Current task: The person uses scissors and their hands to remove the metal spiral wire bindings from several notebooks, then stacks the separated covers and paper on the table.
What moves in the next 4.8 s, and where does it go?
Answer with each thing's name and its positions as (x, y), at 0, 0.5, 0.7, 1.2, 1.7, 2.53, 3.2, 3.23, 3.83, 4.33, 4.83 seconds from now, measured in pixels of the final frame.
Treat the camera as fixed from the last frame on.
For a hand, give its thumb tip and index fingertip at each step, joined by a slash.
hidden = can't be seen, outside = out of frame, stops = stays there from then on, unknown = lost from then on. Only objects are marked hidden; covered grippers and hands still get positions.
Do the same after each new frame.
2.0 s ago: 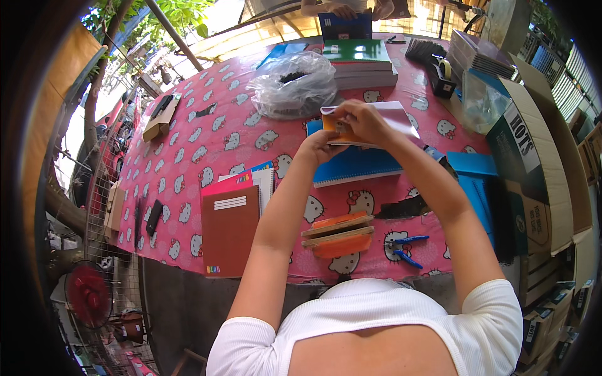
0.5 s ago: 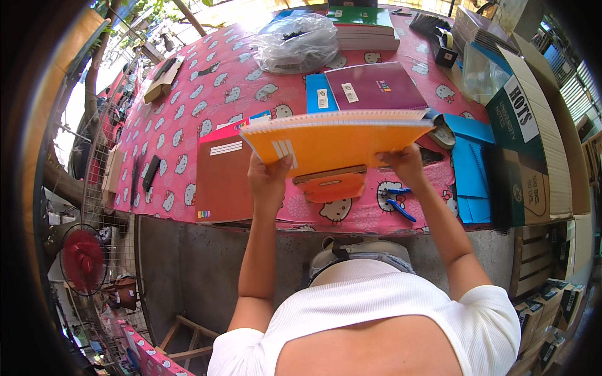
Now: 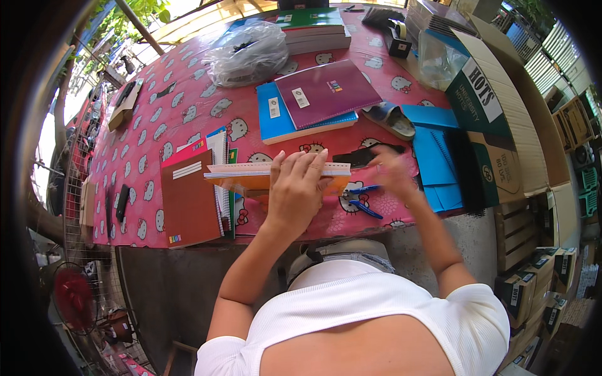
orange notebook: (273, 175) (269, 177) (267, 177) (276, 190) (275, 190) (266, 179) (261, 180) (260, 177) (263, 186) (263, 183) (270, 179)
blue slide sandal: (389, 119) (389, 119) (389, 119) (389, 119) (389, 119) (389, 119) (389, 119) (389, 119) (389, 119) (415, 100) (404, 124)
left hand: (324, 176)/(323, 150) (329, 171)/(328, 162) (335, 170)/(330, 161) (330, 207)/(334, 196) (333, 206)/(333, 194) (327, 180)/(326, 168) (329, 177)/(327, 170) (329, 177)/(328, 170) (322, 189)/(326, 174) (321, 185)/(314, 171) (322, 180)/(317, 171)
right hand: (373, 174)/(373, 161) (404, 160)/(398, 132) (357, 216)/(356, 156) (362, 198)/(353, 187) (361, 204)/(356, 199) (357, 180)/(352, 166) (346, 175)/(346, 166) (347, 175)/(347, 166) (363, 152)/(366, 143) (415, 132)/(421, 120) (368, 157)/(358, 134)

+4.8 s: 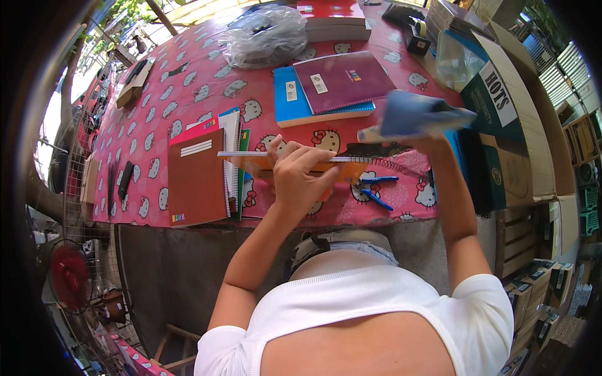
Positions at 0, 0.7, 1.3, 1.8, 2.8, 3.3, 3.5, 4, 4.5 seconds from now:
orange notebook: (282, 162) (311, 168) (311, 164) (304, 164) (254, 134) (274, 168) (274, 167) (204, 145) (193, 178)
blue slide sandal: (419, 118) (365, 127) (328, 104) (277, 123) (420, 119) stops
blue-handled cutting pliers: (373, 189) (373, 189) (373, 189) (373, 189) (373, 189) (341, 208) (337, 210) (371, 183) (374, 186)
black spiral wire coil: (386, 164) (357, 160) (350, 156) (318, 152) (256, 112) (317, 167) (318, 167) (150, 139) (166, 183)
left hand: (335, 166)/(331, 157) (309, 162)/(296, 150) (286, 156)/(265, 146) (257, 156)/(236, 143) (209, 142)/(187, 140) (310, 204)/(303, 196) (308, 203)/(304, 196) (145, 196)/(148, 201) (171, 182)/(160, 184)
right hand: (380, 147)/(371, 124) (355, 148)/(346, 124) (324, 138)/(309, 114) (297, 140)/(278, 116) (402, 155)/(413, 134) (349, 222)/(352, 194) (345, 222)/(346, 200) (370, 185)/(377, 166) (327, 116)/(319, 109)

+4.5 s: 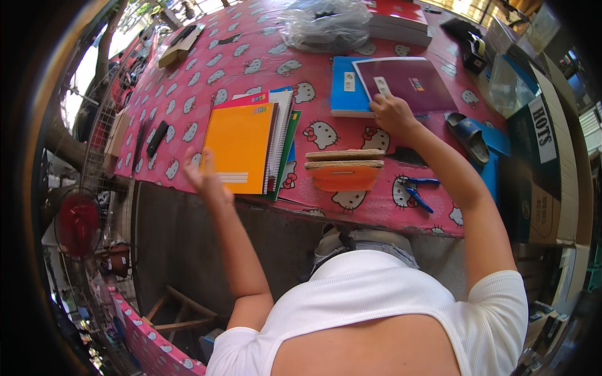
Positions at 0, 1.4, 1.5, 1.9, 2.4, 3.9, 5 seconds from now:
purple notebook: (406, 85) (360, 131) (362, 140) (351, 148) (366, 143) (393, 161) (380, 154)
left hand: (210, 149)/(197, 149) (300, 139)/(287, 129) (303, 145)/(289, 133) (308, 155)/(276, 130) (384, 176)/(377, 132) (384, 205)/(388, 193) (390, 173)/(392, 158)
right hand: (380, 113)/(373, 105) (402, 154)/(409, 135) (397, 163)/(400, 144) (380, 169)/(384, 148) (385, 189)/(395, 167) (413, 205)/(407, 195) (409, 174)/(415, 163)

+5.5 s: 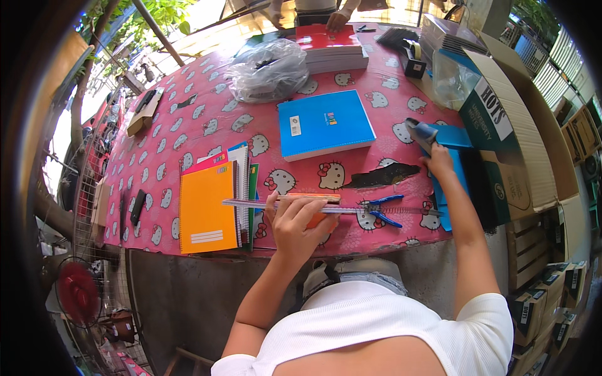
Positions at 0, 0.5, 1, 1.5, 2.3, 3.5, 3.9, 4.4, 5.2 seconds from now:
purple notebook: (277, 206) (275, 202) (298, 205) (308, 198) (297, 203) (282, 204) (284, 204) (183, 200) (230, 207)
blue slide sandal: (422, 136) (396, 153) (351, 166) (294, 168) (266, 167) (426, 138) stops
blue-handled cutting pliers: (382, 210) (382, 210) (382, 210) (382, 210) (382, 210) (358, 236) (347, 250) (361, 234) (379, 213)
black spiral wire coil: (395, 211) (375, 203) (361, 202) (346, 195) (317, 196) (323, 196) (324, 198) (175, 192) (262, 198)
left hand: (330, 211)/(324, 200) (332, 205)/(321, 197) (307, 203)/(288, 192) (281, 197)/(259, 185) (244, 199)/(232, 186) (321, 235)/(314, 231) (314, 233)/(311, 231) (92, 225)/(93, 223) (189, 188)/(200, 194)
right hand: (424, 154)/(433, 141) (373, 185)/(362, 167) (352, 181)/(337, 164) (325, 171)/(308, 158) (286, 176)/(270, 165) (361, 243)/(359, 222) (354, 243)/(342, 246) (349, 212)/(350, 182) (253, 195)/(277, 193)

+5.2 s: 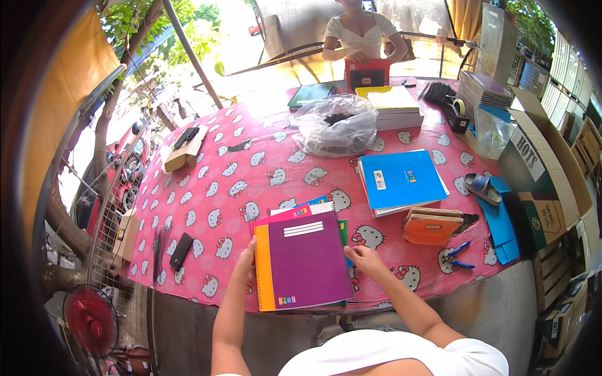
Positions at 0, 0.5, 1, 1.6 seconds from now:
orange notebook: (264, 268) (277, 262) (279, 292) (381, 288)
purple notebook: (307, 260) (321, 253) (323, 269) (379, 297)
stack of colorful spiral notebooks: (301, 250) (315, 243) (312, 232) (390, 270)
black spiral wire coil: (257, 269) (270, 265) (276, 290) hidden
black spiral wire coil: (342, 252) (357, 247) (372, 263) hidden
left hand: (256, 238)/(263, 245) (279, 232)/(285, 234) (291, 272)/(285, 250) (342, 282)/(351, 253)
right hand: (342, 249)/(357, 246) (333, 247)/(344, 241) (356, 260)/(362, 234) (397, 328)/(442, 288)

